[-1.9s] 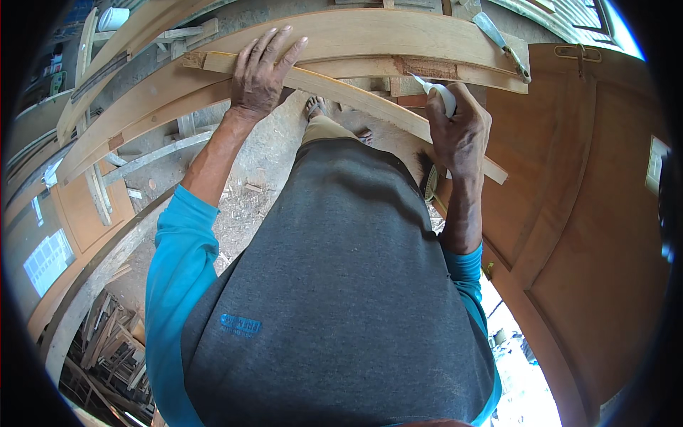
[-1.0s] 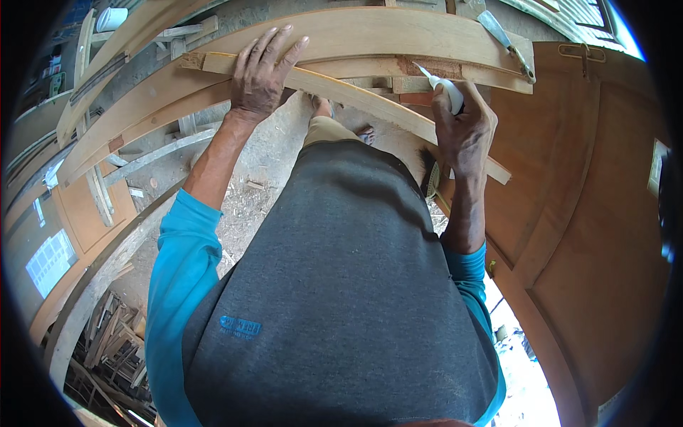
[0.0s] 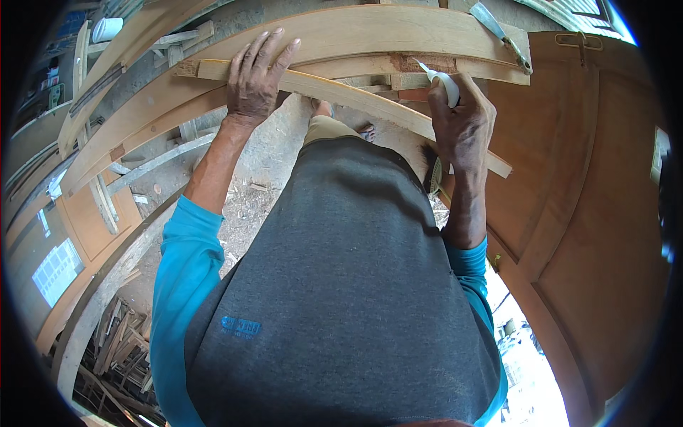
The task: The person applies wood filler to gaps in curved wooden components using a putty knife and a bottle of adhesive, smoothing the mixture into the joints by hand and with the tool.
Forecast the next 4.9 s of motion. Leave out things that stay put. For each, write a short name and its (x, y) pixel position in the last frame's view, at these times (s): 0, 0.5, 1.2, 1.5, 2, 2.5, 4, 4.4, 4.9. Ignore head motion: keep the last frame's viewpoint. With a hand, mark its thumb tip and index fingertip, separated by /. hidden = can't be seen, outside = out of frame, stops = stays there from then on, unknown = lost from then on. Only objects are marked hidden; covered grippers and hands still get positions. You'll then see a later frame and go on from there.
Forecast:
small white glue bottle with nozzle: (445, 85) (458, 87) (479, 88) (483, 88) (478, 87) (478, 86) (451, 89) (468, 96) (447, 91)
right hand: (435, 85)/(444, 91) (449, 84)/(458, 92) (470, 85)/(478, 95) (475, 84)/(480, 94) (469, 82)/(477, 93) (468, 82)/(476, 93) (439, 87)/(449, 93) (457, 94)/(466, 101) (437, 90)/(448, 95)

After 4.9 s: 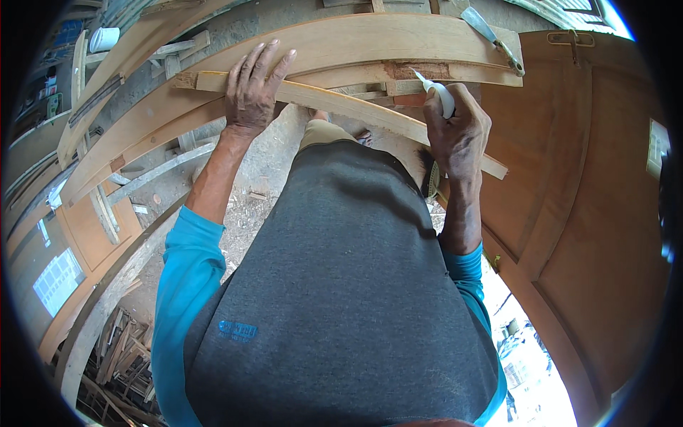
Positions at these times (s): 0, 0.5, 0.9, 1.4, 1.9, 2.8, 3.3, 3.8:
small white glue bottle with nozzle: (440, 96) (464, 96) (474, 97) (439, 95) (460, 94) (461, 95) (451, 94) (432, 100)
right hand: (430, 96)/(441, 101) (455, 95)/(463, 99) (466, 93)/(472, 99) (429, 94)/(440, 100) (452, 91)/(459, 98) (451, 93)/(458, 96) (440, 91)/(450, 99) (422, 100)/(434, 105)

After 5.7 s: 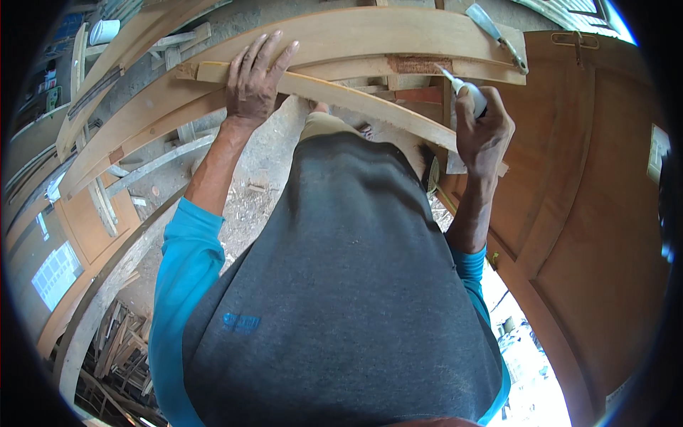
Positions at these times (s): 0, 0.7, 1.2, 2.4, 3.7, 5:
small white glue bottle with nozzle: (470, 96) (447, 101) (460, 100) (458, 98) (474, 102) (460, 92)
right hand: (462, 93)/(468, 100) (436, 99)/(446, 105) (451, 97)/(461, 109) (449, 97)/(457, 105) (468, 95)/(473, 102) (452, 90)/(459, 95)

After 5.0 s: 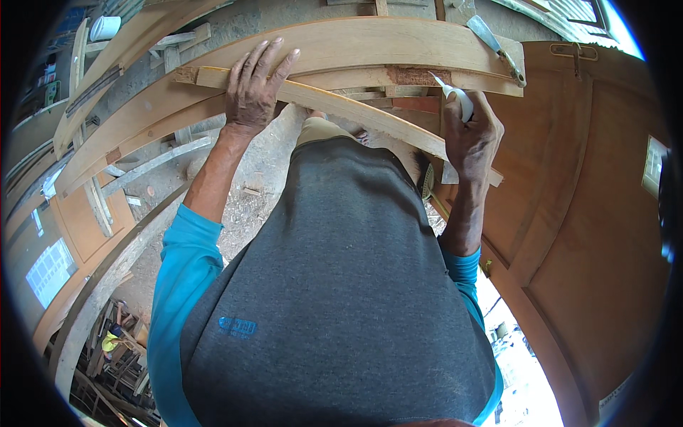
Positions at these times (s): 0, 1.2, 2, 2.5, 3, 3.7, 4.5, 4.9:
small white glue bottle with nozzle: (459, 100) (436, 100) (466, 114) (450, 111) (463, 111) (468, 109) (478, 110) (475, 105)
right hand: (452, 97)/(458, 102) (427, 97)/(434, 102) (458, 111)/(463, 119) (441, 109)/(450, 117) (456, 108)/(462, 117) (463, 105)/(469, 115) (472, 104)/(476, 111) (469, 100)/(472, 102)

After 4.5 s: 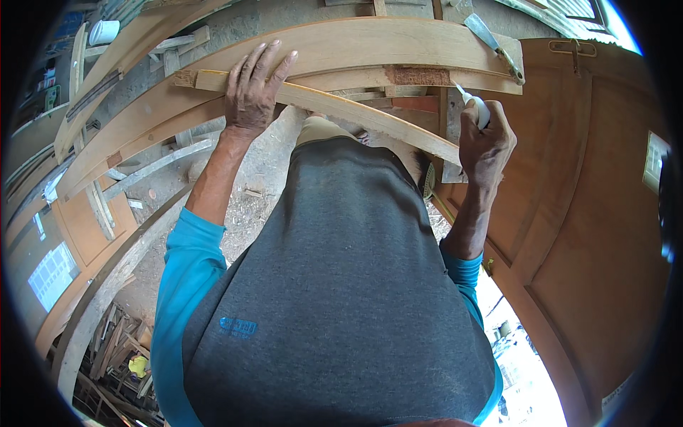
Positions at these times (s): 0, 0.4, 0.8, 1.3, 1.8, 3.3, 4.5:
small white glue bottle with nozzle: (477, 109) (474, 104) (471, 105) (475, 106) (468, 105) (447, 99) (438, 107)
right hand: (471, 103)/(475, 109) (468, 99)/(471, 101) (466, 100)/(469, 102) (467, 103)/(472, 107) (462, 98)/(466, 102) (436, 95)/(448, 106) (428, 106)/(439, 113)

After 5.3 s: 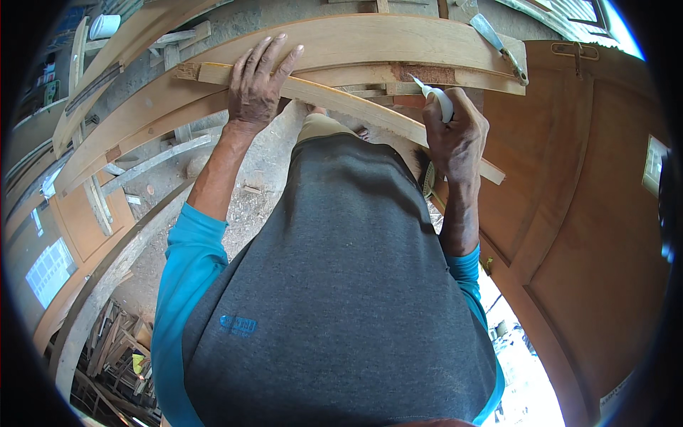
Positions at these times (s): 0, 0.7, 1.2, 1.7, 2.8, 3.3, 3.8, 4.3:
small white glue bottle with nozzle: (440, 101) (463, 105) (464, 105) (472, 108) (529, 66) (512, 74) outside outside
putty knife: (498, 46) (498, 46) (498, 46) (498, 46) (498, 46) (496, 50) outside outside
left hand: (276, 71)/(301, 46) (285, 74)/(301, 46) (281, 73)/(301, 45) (279, 71)/(301, 45) (305, 93)/(296, 46) (305, 97)/(300, 54) (294, 89)/(300, 56) (283, 87)/(303, 60)
right hand: (430, 99)/(440, 106) (454, 103)/(460, 108) (456, 103)/(461, 107) (466, 101)/(471, 107) (513, 57)/(516, 58) (499, 67)/(507, 65) outside outside

